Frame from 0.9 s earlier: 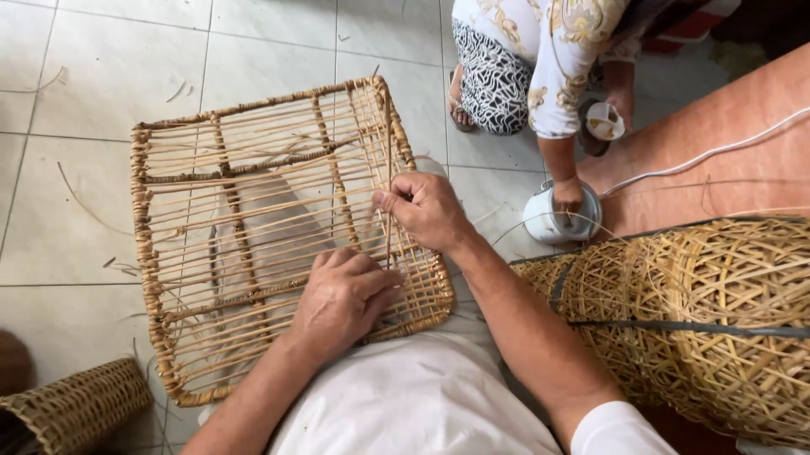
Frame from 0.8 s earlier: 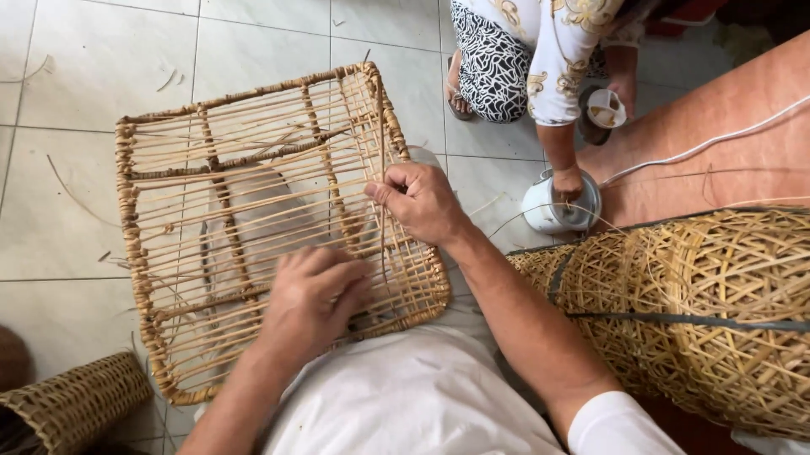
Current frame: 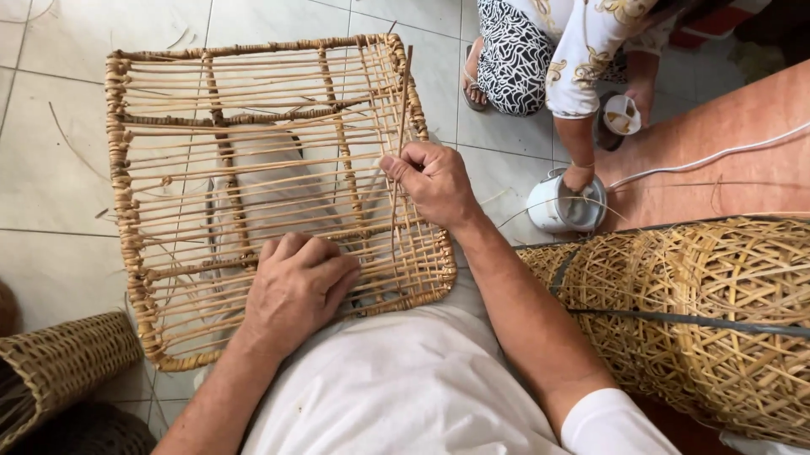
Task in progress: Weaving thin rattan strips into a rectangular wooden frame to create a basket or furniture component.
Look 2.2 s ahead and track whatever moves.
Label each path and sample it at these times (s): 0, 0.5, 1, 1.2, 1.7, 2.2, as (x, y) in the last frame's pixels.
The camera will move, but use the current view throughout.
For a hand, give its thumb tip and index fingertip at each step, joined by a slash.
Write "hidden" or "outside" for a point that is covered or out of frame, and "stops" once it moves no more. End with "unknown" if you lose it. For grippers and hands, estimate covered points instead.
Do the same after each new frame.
thin rattan strip: (400, 147) (400, 148) (400, 148) (402, 145) (385, 186) (371, 194)
left hand: (357, 272)/(355, 266) (374, 265)/(365, 268) (374, 267)/(369, 262) (397, 252)/(385, 236) (386, 235)/(381, 226) (388, 226)/(378, 220)
right hand: (383, 159)/(407, 189) (383, 164)/(400, 191) (383, 162)/(402, 192) (382, 160)/(404, 193) (433, 199)/(431, 177) (390, 255)/(394, 247)

